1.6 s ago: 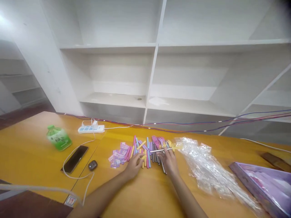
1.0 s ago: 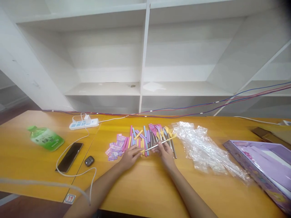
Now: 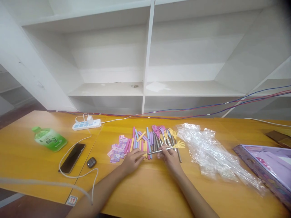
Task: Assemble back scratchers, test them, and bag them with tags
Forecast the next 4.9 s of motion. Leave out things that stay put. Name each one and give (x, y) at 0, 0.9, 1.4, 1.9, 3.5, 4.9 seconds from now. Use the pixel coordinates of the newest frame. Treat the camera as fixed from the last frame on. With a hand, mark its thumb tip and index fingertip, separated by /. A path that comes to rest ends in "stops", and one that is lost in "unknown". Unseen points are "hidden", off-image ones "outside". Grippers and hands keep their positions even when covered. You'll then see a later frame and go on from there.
telescopic metal back scratcher with yellow claw: (165, 149) (157, 150) (152, 152) (151, 153) (167, 164) (153, 166)
yellow handle grip: (142, 156) (139, 154) (138, 155) (139, 154) hidden (106, 157)
left hand: (143, 157)/(147, 153) (140, 154)/(143, 152) (135, 152)/(138, 150) (141, 155)/(142, 153) (109, 157)/(110, 156) (119, 161)/(120, 163)
right hand: (162, 147)/(160, 150) (171, 144)/(167, 141) (163, 147)/(160, 148) (156, 152)/(155, 152) unknown

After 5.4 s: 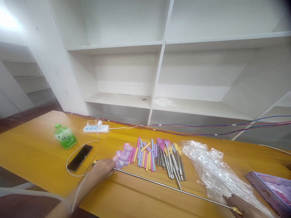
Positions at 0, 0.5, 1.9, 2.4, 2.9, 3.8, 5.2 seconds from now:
telescopic metal back scratcher with yellow claw: (170, 188) (158, 179) (160, 186) (187, 199) (180, 191) (150, 186) (161, 180)
left hand: (111, 165)/(112, 168) (130, 169)/(126, 173) (123, 172)/(123, 175) (119, 173)/(119, 174) (117, 169)/(120, 168) (146, 185)/(146, 188) (150, 190)/(158, 185)

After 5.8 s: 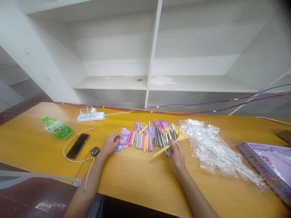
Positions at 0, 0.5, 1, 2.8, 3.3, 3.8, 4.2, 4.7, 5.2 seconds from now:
telescopic metal back scratcher with yellow claw: (172, 144) (171, 144) (143, 139) (142, 134) (140, 137) (174, 136) (153, 135) (142, 146) (144, 144)
yellow handle grip: (159, 153) (160, 153) (138, 148) (140, 144) (139, 149) (168, 144) hidden hidden hidden
clear plastic bag: hidden hidden hidden (157, 154) (149, 141) (158, 144) (124, 116) (116, 133) (124, 131)
left hand: (118, 137)/(121, 137) (125, 139)/(127, 139) (139, 149)/(137, 154) (146, 154)/(148, 151) (149, 159)/(147, 149) (151, 163)/(151, 155) (130, 135)/(128, 135) (126, 133)/(118, 130) (129, 134)/(129, 133)
right hand: (172, 140)/(169, 145) (170, 141)/(167, 146) (187, 141)/(187, 140) (162, 128)/(164, 120) (150, 141)/(147, 139) (173, 135)/(170, 136) (156, 142)/(151, 144) (147, 150)/(144, 155) (148, 149)/(147, 153)

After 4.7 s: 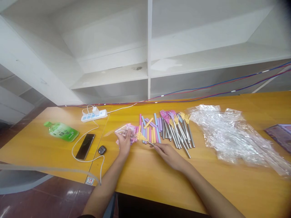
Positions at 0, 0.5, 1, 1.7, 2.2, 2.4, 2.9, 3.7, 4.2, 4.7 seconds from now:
telescopic metal back scratcher with yellow claw: (149, 142) (151, 140) (150, 141) (140, 136) (138, 135) (136, 133) (136, 133) (137, 133) (139, 131) (143, 133)
yellow handle grip: hidden hidden hidden (153, 142) (147, 144) (144, 141) (144, 140) (142, 141) (145, 142) (148, 145)
clear plastic bag: (119, 131) (127, 128) (130, 128) (126, 128) (130, 129) (134, 131) (135, 133) (138, 135) (138, 130) (144, 134)
left hand: (130, 130)/(121, 127) (133, 131)/(133, 130) (139, 136)/(138, 131) (134, 133)/(130, 130) (150, 147)/(145, 141) (151, 146)/(146, 140) (152, 146)/(146, 141) (141, 137)/(139, 135) (146, 140)/(143, 134) (147, 141)/(147, 135)
right hand: (154, 146)/(151, 152) (155, 145)/(155, 149) (154, 145)/(152, 150) (155, 145)/(154, 141) (150, 153)/(156, 152) (151, 149)/(152, 150) (153, 147)/(151, 144) (153, 147)/(152, 141) (153, 150)/(151, 150) (161, 142)/(156, 143)

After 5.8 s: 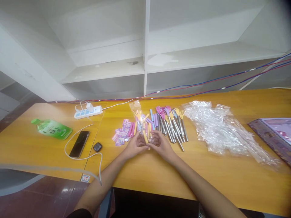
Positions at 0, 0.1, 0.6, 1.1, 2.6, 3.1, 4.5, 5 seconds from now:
telescopic metal back scratcher with yellow claw: (141, 125) (142, 125) (140, 124) (134, 133) (133, 158) (132, 157) (139, 157) (140, 156)
yellow handle grip: (145, 138) (146, 139) (146, 137) (146, 142) (126, 171) (124, 171) (134, 172) (135, 171)
clear plastic bag: (141, 124) (141, 124) (139, 121) (131, 131) (134, 159) (131, 161) (139, 163) (139, 161)
pink paper tag: hidden hidden hidden hidden hidden (142, 114) (143, 140) (145, 136)
left hand: (149, 148)/(146, 132) (149, 147)/(146, 131) (147, 143)/(143, 129) (153, 148)/(148, 152) (140, 144)/(146, 144) (141, 138)/(143, 139) (145, 138)/(148, 133) (144, 141)/(149, 134)
right hand: (148, 143)/(150, 133) (148, 143)/(150, 134) (149, 141)/(151, 141) (148, 149)/(150, 145) (125, 125)/(127, 123) (141, 113)/(142, 116) (147, 143)/(146, 145) (149, 139)/(149, 142)

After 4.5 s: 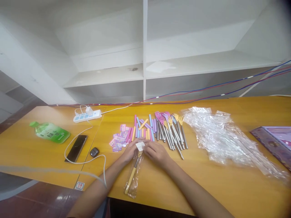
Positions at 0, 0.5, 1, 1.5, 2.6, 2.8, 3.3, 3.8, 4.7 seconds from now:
telescopic metal back scratcher with yellow claw: (136, 164) (137, 163) (130, 165) (130, 168) (129, 168) (130, 167) (129, 166) (129, 168) (135, 169)
yellow handle grip: (130, 180) (131, 179) (122, 180) (121, 183) (121, 184) (122, 184) (121, 182) (121, 183) (126, 185)
clear plastic bag: (135, 170) (136, 168) (129, 170) (129, 172) (129, 174) (130, 173) (128, 172) (128, 173) (133, 173)
pink paper tag: (140, 146) (142, 141) (145, 141) (151, 136) (149, 138) (150, 137) (148, 138) stops
right hand: (145, 149)/(144, 151) (146, 145)/(147, 148) (149, 141)/(148, 141) (152, 138)/(152, 138) (150, 141)/(152, 140) (152, 140)/(154, 139) (149, 142)/(152, 138) (148, 141)/(150, 143) (149, 141)/(150, 139)

